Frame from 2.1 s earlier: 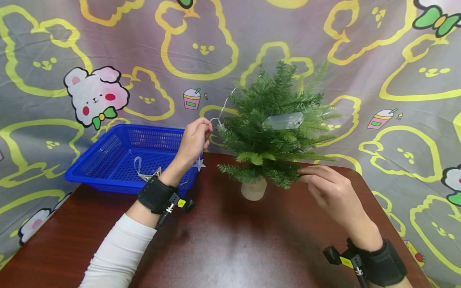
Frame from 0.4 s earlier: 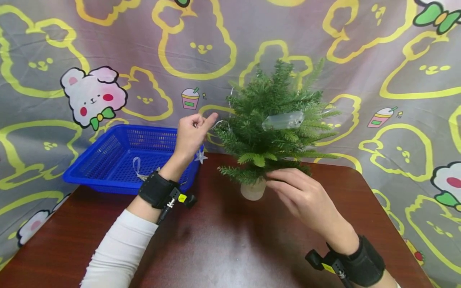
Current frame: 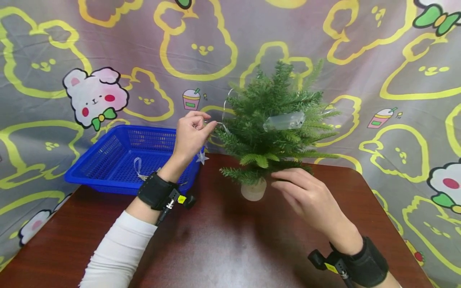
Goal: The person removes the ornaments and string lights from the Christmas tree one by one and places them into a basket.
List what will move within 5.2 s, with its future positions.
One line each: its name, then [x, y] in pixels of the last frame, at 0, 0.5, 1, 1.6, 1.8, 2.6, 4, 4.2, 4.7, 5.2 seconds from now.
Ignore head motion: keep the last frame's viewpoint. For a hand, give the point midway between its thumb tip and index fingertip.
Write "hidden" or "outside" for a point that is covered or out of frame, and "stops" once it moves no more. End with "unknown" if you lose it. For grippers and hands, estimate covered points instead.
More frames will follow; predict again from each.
star string lights with clear battery box: [210, 128] [206, 126] [205, 126] [206, 129] [207, 128] [205, 125] [202, 122] [202, 121] [200, 116] [197, 113]
left hand: [206, 128] [207, 116] [206, 119] [210, 114] [209, 110] [204, 116] [200, 110] [199, 108] [196, 93] [192, 87]
right hand: [275, 186] [284, 184] [290, 183] [302, 178] [304, 177] [307, 175] [279, 174] [284, 174] [291, 175] [296, 172]

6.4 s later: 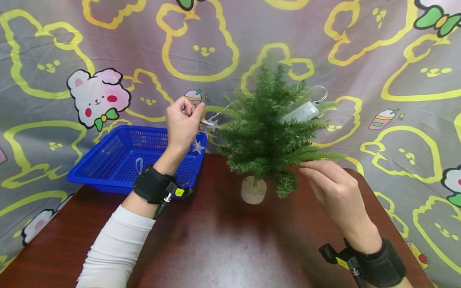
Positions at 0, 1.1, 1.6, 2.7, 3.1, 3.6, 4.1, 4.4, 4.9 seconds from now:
star string lights with clear battery box: [202, 121] [204, 121] [204, 122] [196, 113] [195, 115] [197, 115] [199, 115] [199, 114] [198, 107]
left hand: [196, 110] [215, 112] [217, 113] [199, 105] [194, 106] [196, 101] [208, 98] [208, 97] [216, 102]
right hand: [303, 171] [254, 176] [256, 176] [287, 174] [295, 173] [301, 171] [305, 169] [305, 167] [307, 165]

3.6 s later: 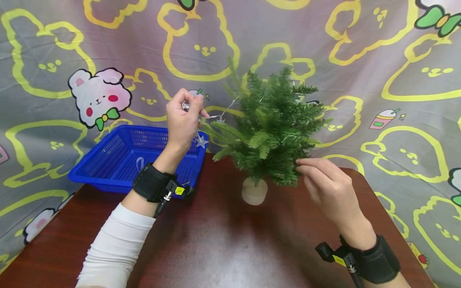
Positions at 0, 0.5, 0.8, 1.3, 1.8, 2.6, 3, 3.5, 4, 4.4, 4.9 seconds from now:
star string lights with clear battery box: [198, 114] [201, 114] [200, 114] [199, 106] [203, 110] [209, 109] [209, 108] [206, 108] [205, 106] [205, 105] [211, 94]
left hand: [198, 101] [210, 97] [210, 96] [217, 102] [221, 111] [222, 107] [224, 105] [226, 107] [226, 106] [227, 105] [233, 96]
right hand: [302, 170] [306, 168] [306, 166] [308, 164] [309, 163] [316, 163] [280, 181] [260, 179] [269, 179] [277, 179] [279, 178]

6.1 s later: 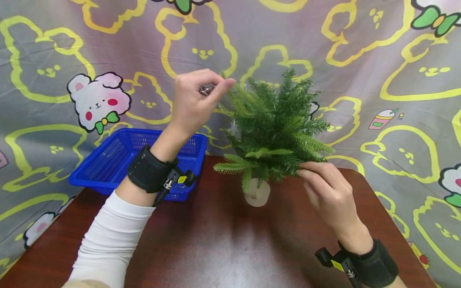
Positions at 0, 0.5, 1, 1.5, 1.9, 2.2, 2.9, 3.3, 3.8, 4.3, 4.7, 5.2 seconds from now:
star string lights with clear battery box: [207, 91] [209, 88] [214, 82] [207, 73] [199, 76] [198, 78] [199, 88] [196, 93] [194, 98] [202, 107] [205, 118] [209, 122]
left hand: [230, 87] [238, 83] [245, 76] [231, 64] [219, 63] [217, 67] [217, 83] [211, 91] [207, 94] [216, 106] [212, 121] [213, 124]
right hand: [302, 173] [308, 169] [315, 165] [315, 164] [316, 163] [316, 164] [317, 162] [324, 162] [305, 160] [293, 158] [297, 158] [307, 157]

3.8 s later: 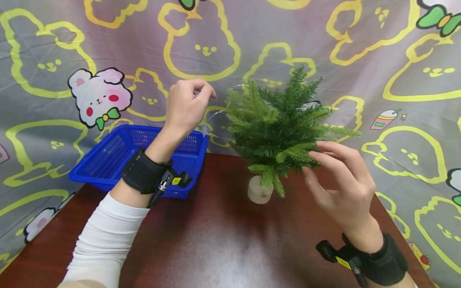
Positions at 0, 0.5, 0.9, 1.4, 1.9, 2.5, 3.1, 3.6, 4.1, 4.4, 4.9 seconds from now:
star string lights with clear battery box: [197, 95] [205, 105] [208, 116] [212, 120] [207, 115] [203, 111] [199, 107] [195, 104] [199, 99] [205, 99] [213, 100]
left hand: [210, 91] [219, 103] [215, 118] [216, 121] [210, 116] [215, 101] [210, 106] [206, 103] [213, 94] [222, 90] [233, 98]
right hand: [311, 159] [297, 157] [301, 157] [312, 156] [323, 153] [326, 152] [330, 151] [333, 149] [335, 147] stops

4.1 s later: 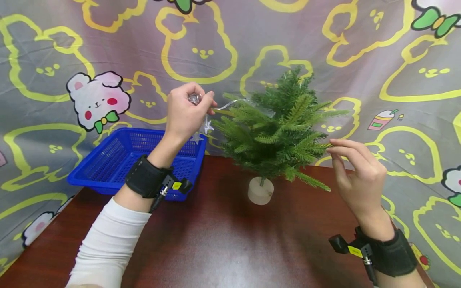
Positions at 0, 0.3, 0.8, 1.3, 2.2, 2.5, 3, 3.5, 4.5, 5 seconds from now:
star string lights with clear battery box: [196, 102] [202, 101] [210, 102] [212, 105] [218, 99] [219, 98] [220, 94] [222, 93] [177, 106] [167, 127]
left hand: [210, 97] [219, 92] [230, 100] [229, 108] [227, 98] [228, 90] [233, 92] [221, 78] [155, 75] [149, 101]
right hand: [331, 148] [331, 147] [331, 145] [327, 152] [306, 182] [309, 181] [309, 181] [309, 179] [313, 176] [313, 176]

